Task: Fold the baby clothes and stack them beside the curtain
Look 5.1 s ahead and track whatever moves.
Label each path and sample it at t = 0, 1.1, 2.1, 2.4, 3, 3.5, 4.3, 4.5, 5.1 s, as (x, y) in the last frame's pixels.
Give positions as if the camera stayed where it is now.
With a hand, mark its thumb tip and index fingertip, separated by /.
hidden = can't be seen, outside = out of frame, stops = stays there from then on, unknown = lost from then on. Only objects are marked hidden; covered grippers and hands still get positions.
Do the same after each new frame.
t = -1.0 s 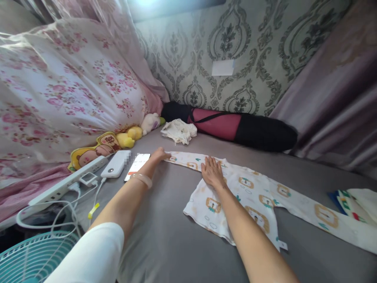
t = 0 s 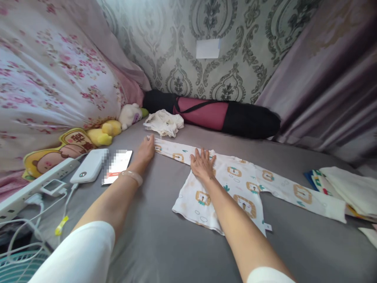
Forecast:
white lion-print baby shirt: (226, 189) (227, 189) (225, 186) (224, 187) (226, 188) (215, 189) (219, 190) (219, 191) (223, 196)
left hand: (152, 145)/(154, 137) (188, 189)/(181, 199) (185, 175)/(179, 182) (189, 161)/(188, 166) (185, 157)/(185, 157) (188, 172)/(184, 180) (187, 173)/(185, 173) (188, 175)/(185, 172) (188, 207)/(186, 201)
right hand: (192, 155)/(196, 150) (199, 167)/(192, 163) (194, 173)/(191, 167) (194, 173)/(191, 166) (191, 175)/(188, 165) (211, 173)/(204, 169) (260, 200)/(259, 200) (262, 204)/(261, 201) (266, 245)/(258, 233)

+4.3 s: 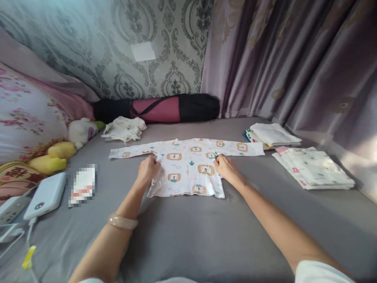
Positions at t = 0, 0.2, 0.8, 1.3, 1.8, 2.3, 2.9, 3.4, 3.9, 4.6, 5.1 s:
left hand: (157, 163)/(155, 164) (158, 164)/(156, 163) (160, 186)/(160, 184) (182, 166)/(182, 160) (185, 166)/(183, 159) (207, 148)/(209, 146) (213, 149)/(210, 141) (212, 149)/(211, 141) (196, 151)/(198, 152) (213, 147)/(211, 141) (217, 149)/(212, 143)
right hand: (215, 161)/(217, 162) (216, 163)/(217, 162) (221, 186)/(217, 182) (193, 172)/(193, 162) (204, 164)/(201, 155) (260, 149)/(267, 151) (263, 128)/(267, 127) (228, 111)/(229, 107) (199, 124)/(198, 123) (251, 112)/(254, 110) (249, 116)/(251, 114)

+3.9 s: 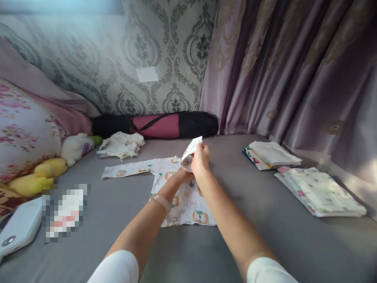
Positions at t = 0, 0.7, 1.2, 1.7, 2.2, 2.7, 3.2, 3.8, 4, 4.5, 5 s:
left hand: (196, 170)/(198, 171) (213, 166)/(211, 159) (217, 168)/(212, 161) (182, 154)/(186, 156) (180, 163)/(175, 165) (172, 162)/(171, 166) unknown
right hand: (200, 143)/(198, 142) (251, 133)/(254, 131) (249, 137)/(251, 135) (209, 136)/(205, 135) (210, 153)/(205, 151) (210, 168)/(212, 168) (201, 159)/(200, 156) (195, 164)/(201, 157) (200, 157)/(201, 155) (198, 160)/(201, 156) (194, 164)/(200, 156)

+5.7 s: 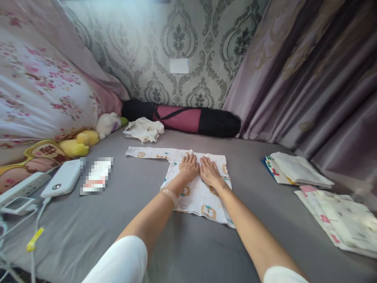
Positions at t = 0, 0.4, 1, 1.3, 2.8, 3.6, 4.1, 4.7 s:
left hand: (199, 164)/(197, 156) (198, 164)/(190, 155) (197, 165)/(187, 155) (191, 167)/(188, 156) (136, 137)/(134, 137) (147, 120)/(150, 115) (177, 122)/(175, 122) (176, 163)/(176, 154)
right hand: (202, 166)/(202, 158) (208, 166)/(213, 159) (216, 166)/(223, 160) (216, 166)/(223, 160) (171, 163)/(168, 161) (169, 165)/(169, 156) (191, 152)/(188, 147) (206, 158)/(203, 158)

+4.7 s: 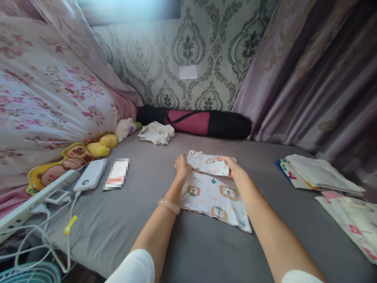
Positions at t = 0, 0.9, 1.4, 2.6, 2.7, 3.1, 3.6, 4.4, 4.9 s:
left hand: (186, 165)/(185, 156) (186, 166)/(189, 164) (188, 165)/(190, 163) (187, 163)/(186, 166) (185, 162)/(185, 166) (181, 154)/(185, 150) (187, 159)/(192, 154) (187, 162)/(193, 155) (196, 156)/(200, 153)
right hand: (216, 160)/(212, 160) (228, 164)/(228, 156) (208, 150)/(205, 151) (190, 149)/(189, 150) (194, 147)/(191, 147) (225, 153)/(228, 152) (224, 161)/(226, 160) (227, 162)/(228, 162) (216, 159)/(212, 154)

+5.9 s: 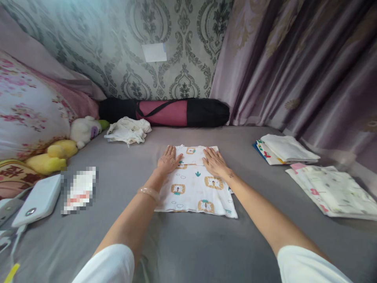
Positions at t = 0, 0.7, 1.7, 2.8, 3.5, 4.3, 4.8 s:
white lion-print baby shirt: (196, 178) (194, 177) (193, 178) (193, 181) (193, 200) (193, 173) (194, 174)
left hand: (180, 155)/(175, 148) (181, 164)/(178, 153) (178, 224)/(183, 204) (148, 209)/(155, 206) (149, 232)/(152, 227) (170, 159)/(168, 157) (178, 168)/(180, 160)
right hand: (204, 158)/(205, 150) (207, 166)/(205, 155) (208, 219)/(198, 204) (234, 209)/(223, 210) (243, 222)/(237, 225) (217, 160)/(217, 159) (204, 165)/(201, 157)

